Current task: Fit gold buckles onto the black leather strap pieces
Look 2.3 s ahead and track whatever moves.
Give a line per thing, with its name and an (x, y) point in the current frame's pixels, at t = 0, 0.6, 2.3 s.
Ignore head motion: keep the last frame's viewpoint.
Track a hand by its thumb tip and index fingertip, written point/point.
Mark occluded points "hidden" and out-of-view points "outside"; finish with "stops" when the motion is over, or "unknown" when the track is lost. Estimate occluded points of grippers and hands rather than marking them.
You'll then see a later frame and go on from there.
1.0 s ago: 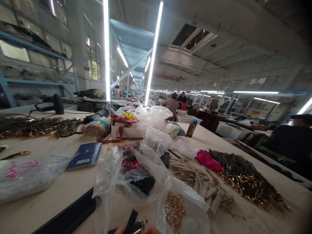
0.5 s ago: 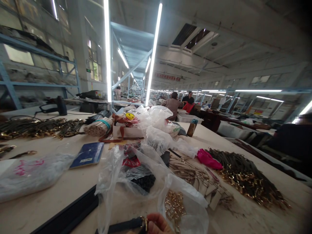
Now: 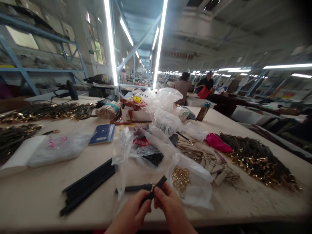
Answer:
black leather strap piece: (154, 190) (154, 194) (151, 202)
small gold buckle: (153, 188) (151, 201) (146, 205)
left hand: (150, 202)/(152, 206) (151, 202)/(148, 211) (149, 210)/(141, 215)
right hand: (157, 188)/(156, 189) (154, 197)/(153, 200) (151, 204)/(152, 207)

